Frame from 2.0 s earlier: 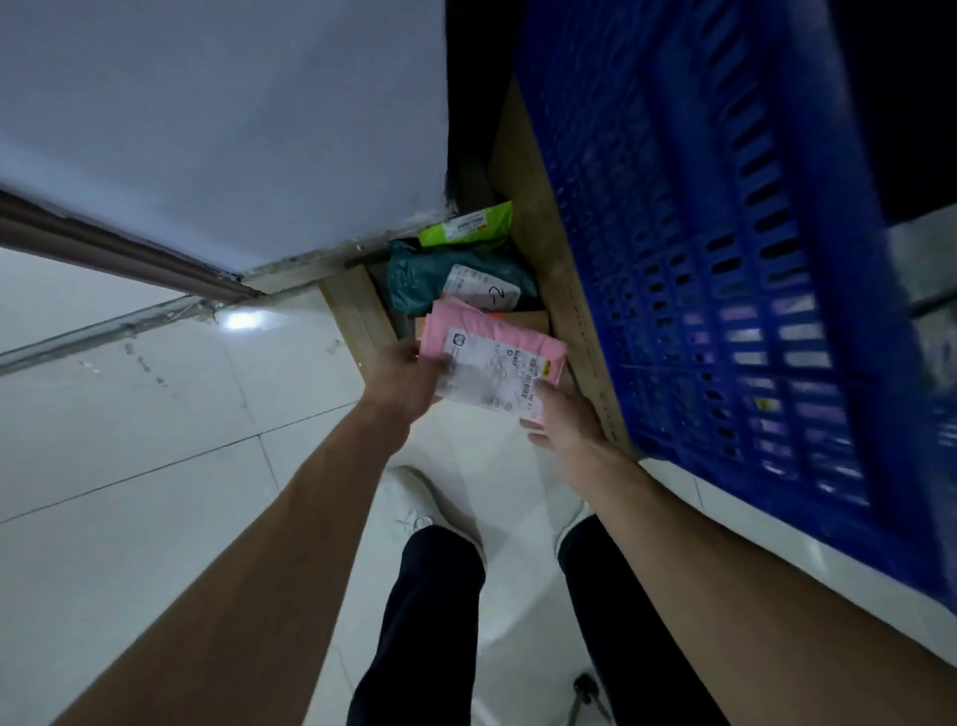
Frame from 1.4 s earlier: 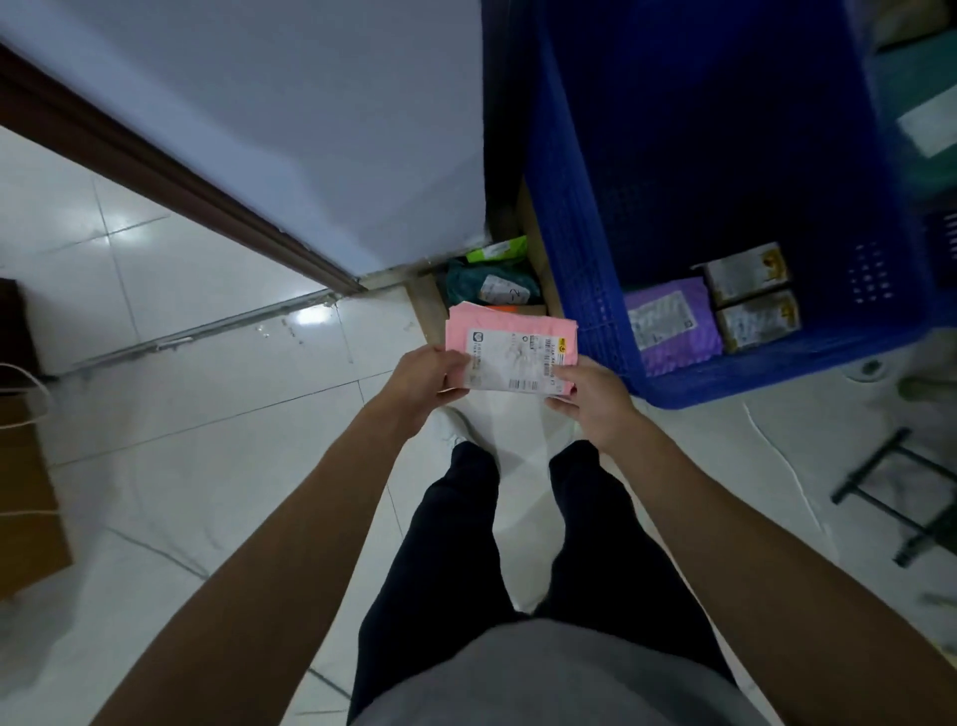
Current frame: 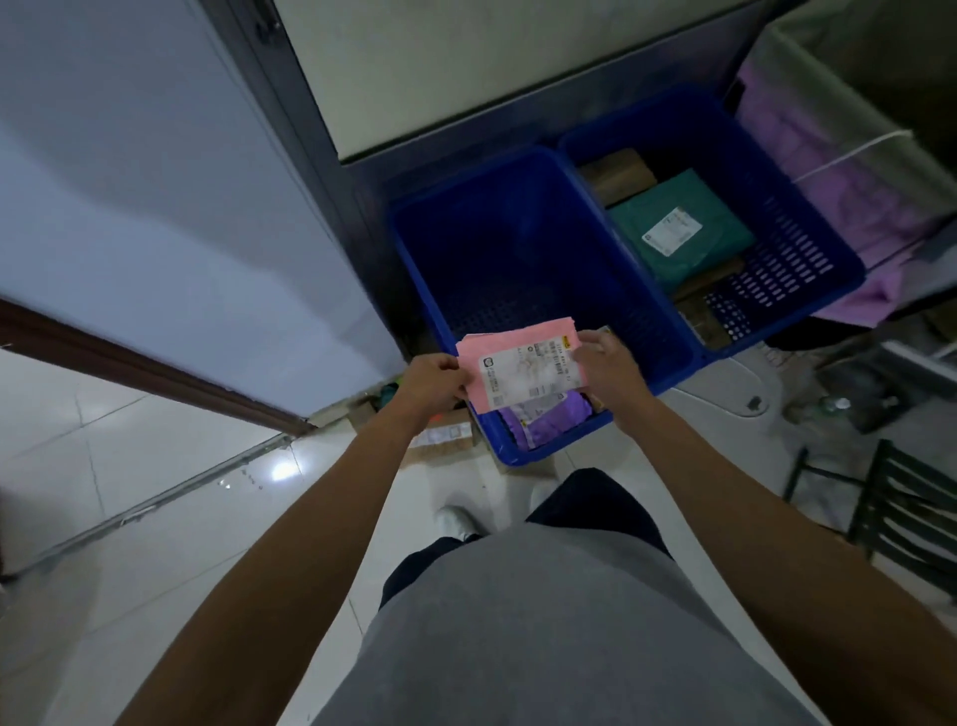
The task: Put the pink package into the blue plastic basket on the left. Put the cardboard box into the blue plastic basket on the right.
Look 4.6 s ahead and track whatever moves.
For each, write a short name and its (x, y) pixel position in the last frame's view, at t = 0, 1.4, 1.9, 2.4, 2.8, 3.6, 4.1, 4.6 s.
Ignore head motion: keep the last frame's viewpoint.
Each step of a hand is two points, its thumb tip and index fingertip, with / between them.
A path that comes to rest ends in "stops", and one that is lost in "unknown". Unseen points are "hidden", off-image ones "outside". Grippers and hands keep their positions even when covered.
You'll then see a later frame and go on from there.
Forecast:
pink package with white label: (520, 365) (545, 403) (546, 418) (552, 409) stops
left hand: (466, 375)/(472, 377) (529, 392)/(522, 399) (527, 418)/(530, 419) (542, 416)/(551, 417) (561, 391)/(547, 385) (370, 458)/(378, 462) (355, 467)/(360, 470) (401, 472)/(393, 466)
right hand: (578, 353)/(574, 342) (569, 381)/(577, 376) (570, 400)/(581, 394) (595, 387)/(606, 378) (605, 369)/(614, 370) (438, 453)/(450, 461) (430, 470)/(443, 477) (453, 448)/(472, 446)

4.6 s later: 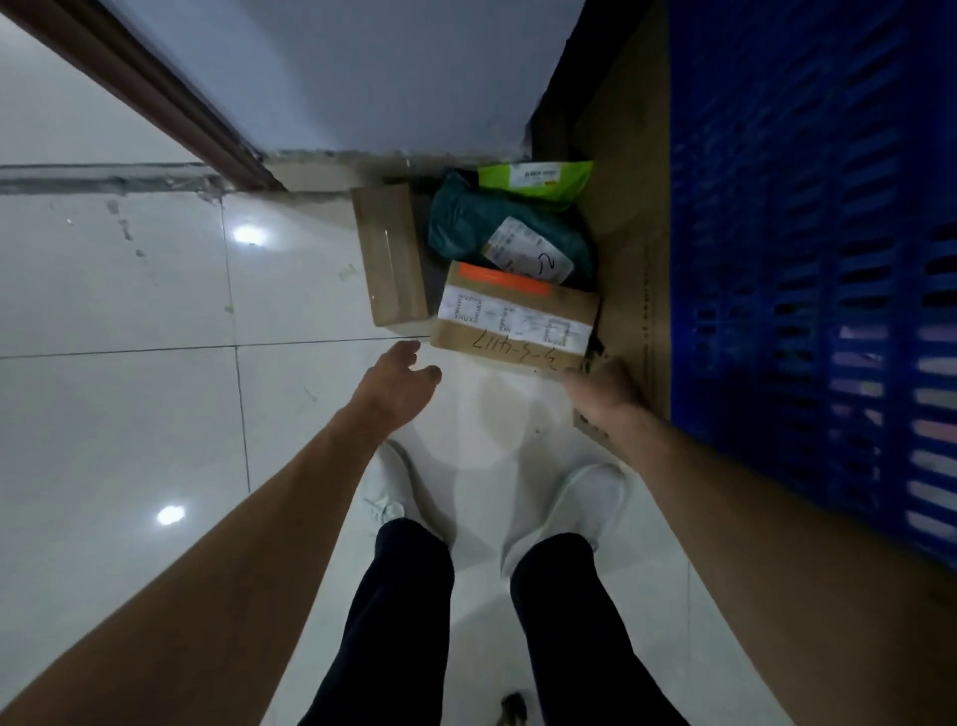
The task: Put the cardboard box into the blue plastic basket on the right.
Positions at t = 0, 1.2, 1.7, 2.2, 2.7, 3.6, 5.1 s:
cardboard box with orange patch and white lettering: (514, 317) (510, 346) hidden hidden hidden hidden outside
left hand: (435, 373)/(418, 346) (388, 350)/(388, 327) unknown
right hand: (561, 373)/(590, 379) (593, 348)/(596, 354) unknown

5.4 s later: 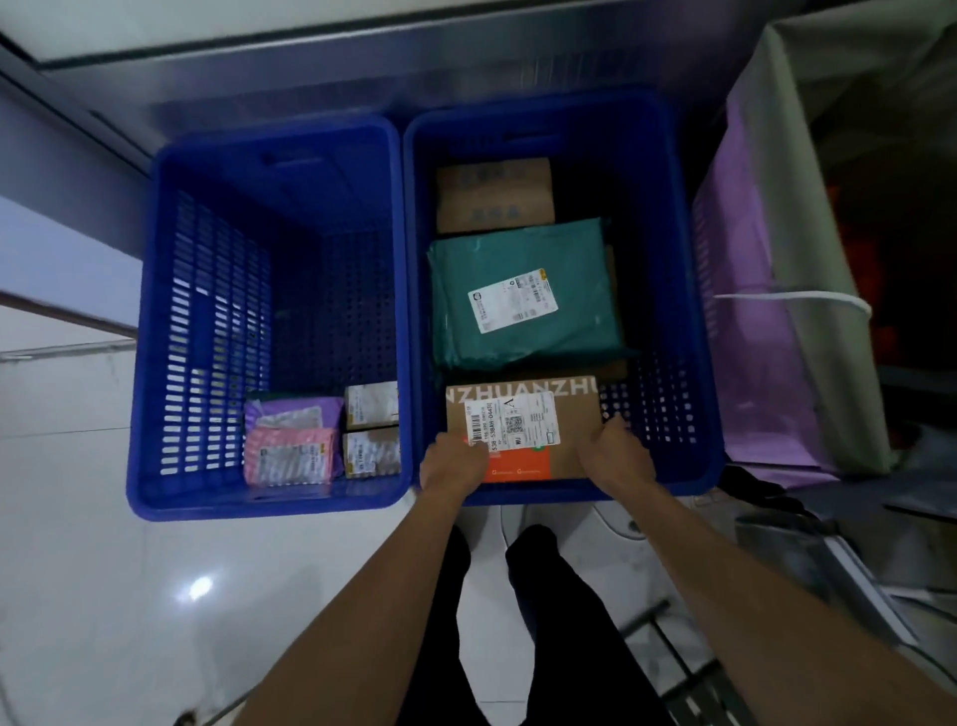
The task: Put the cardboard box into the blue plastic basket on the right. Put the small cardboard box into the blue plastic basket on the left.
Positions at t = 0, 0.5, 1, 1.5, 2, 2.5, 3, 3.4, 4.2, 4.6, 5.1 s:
cardboard box with orange patch and white lettering: (523, 430) (515, 430) (520, 429) (502, 436) stops
left hand: (478, 444)/(462, 453) (483, 439)/(476, 445) (503, 431)/(464, 423) (472, 429)/(460, 444) (233, 479)/(232, 499) outside outside outside outside (82, 417)/(95, 415) (198, 407)/(195, 396)
right hand: (590, 440)/(611, 433) (567, 443)/(578, 440) (565, 431)/(561, 436) (552, 443)/(568, 448) (364, 483)/(393, 499) (36, 634)/(96, 596) (27, 589)/(86, 561) outside/(50, 510) (11, 445)/(23, 463) (141, 398)/(169, 402) (210, 394)/(235, 385)

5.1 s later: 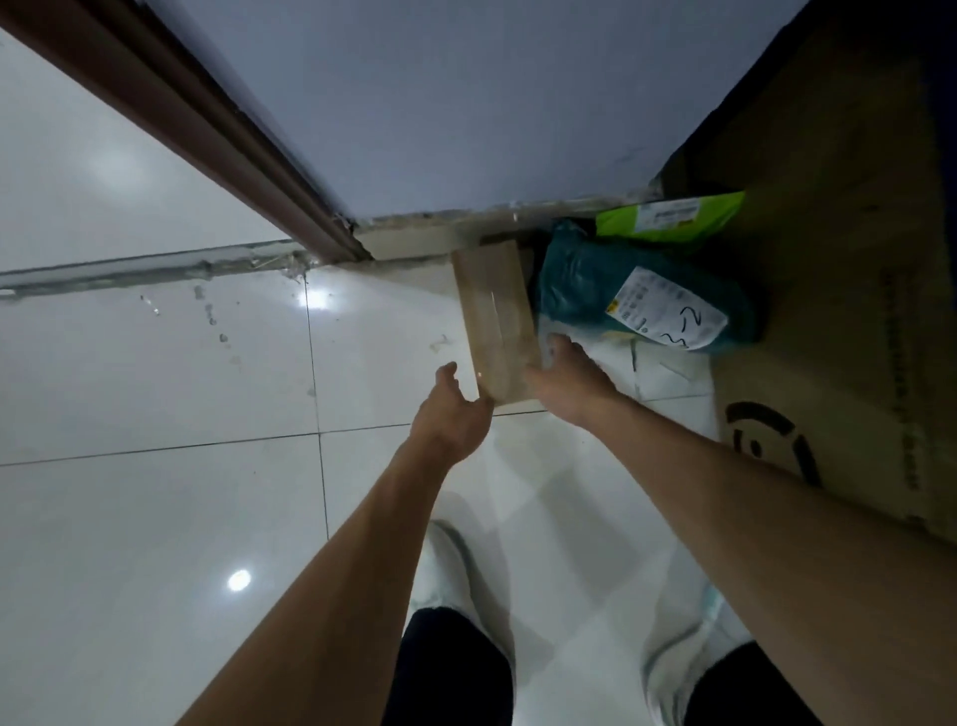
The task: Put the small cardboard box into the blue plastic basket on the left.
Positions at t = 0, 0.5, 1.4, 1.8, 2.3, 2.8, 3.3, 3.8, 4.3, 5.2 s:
small cardboard box with yellow sticker: (498, 322) (523, 328) hidden hidden hidden hidden hidden hidden hidden outside
left hand: (494, 393)/(453, 367) (537, 410)/(509, 367) unknown
right hand: (522, 363)/(548, 337) (521, 391)/(555, 359) unknown

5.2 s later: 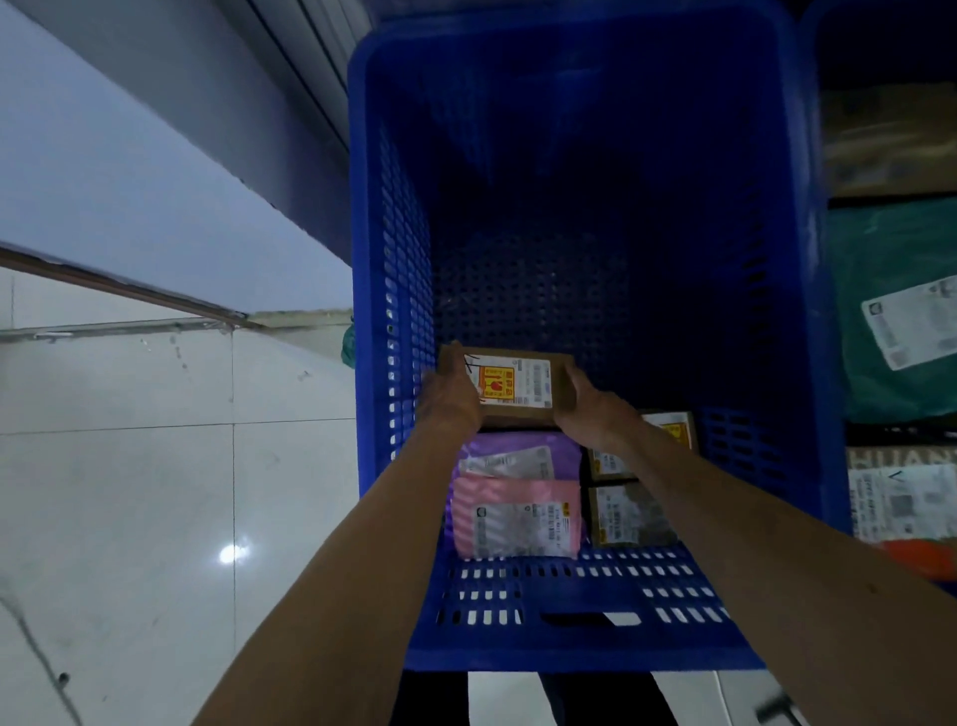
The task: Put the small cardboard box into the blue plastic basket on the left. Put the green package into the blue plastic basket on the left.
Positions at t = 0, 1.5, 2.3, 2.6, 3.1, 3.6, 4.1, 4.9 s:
small cardboard box with yellow sticker: (508, 386) (512, 400) (502, 408) stops
dark green package marked 3-2: (348, 346) (348, 346) (348, 346) (348, 346) (348, 346) (348, 346) (348, 346) (351, 374)
left hand: (464, 406)/(452, 343) (477, 430)/(466, 393) (509, 570)/(481, 497) (374, 551)/(340, 539) (18, 483)/(50, 471) (217, 417)/(226, 416) (313, 370)/(314, 358) (336, 374)/(334, 370)
right hand: (557, 411)/(571, 355) (544, 427)/(575, 378) (557, 618)/(579, 583) (465, 607)/(491, 605) (186, 571)/(227, 561) (311, 477)/(323, 486) (405, 393)/(430, 389) (418, 382)/(428, 387)

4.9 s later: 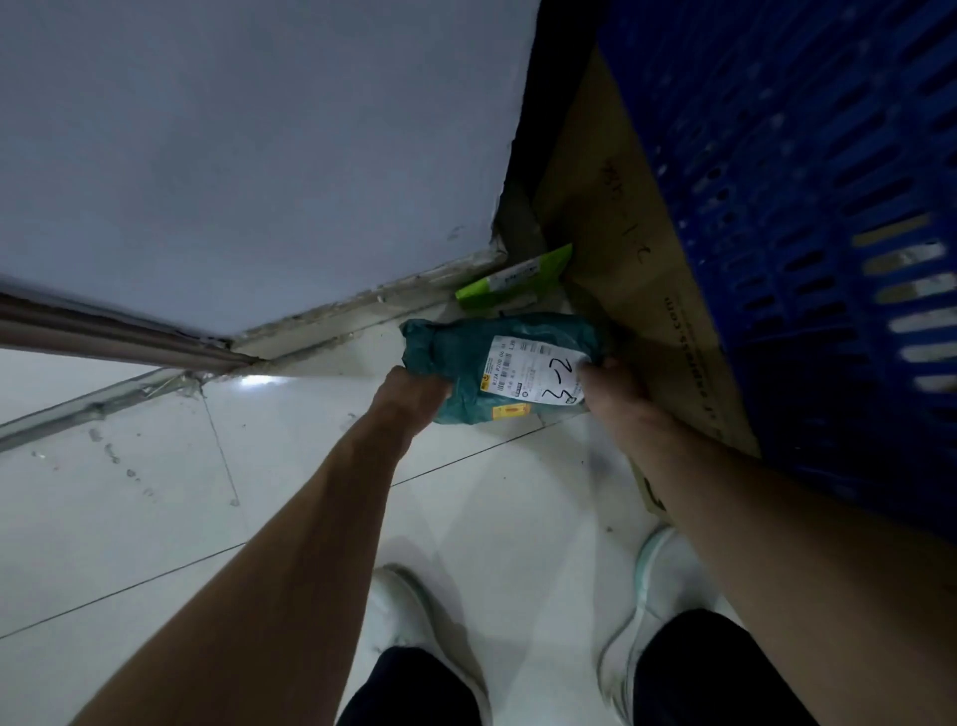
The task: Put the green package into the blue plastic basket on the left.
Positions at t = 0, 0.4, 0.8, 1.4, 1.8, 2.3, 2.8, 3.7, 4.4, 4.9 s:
dark green package marked 3-2: (501, 368) (490, 407) hidden hidden hidden hidden hidden hidden hidden hidden
left hand: (445, 387)/(426, 384) (367, 423)/(356, 430) unknown
right hand: (579, 358)/(585, 366) (628, 394)/(618, 414) unknown

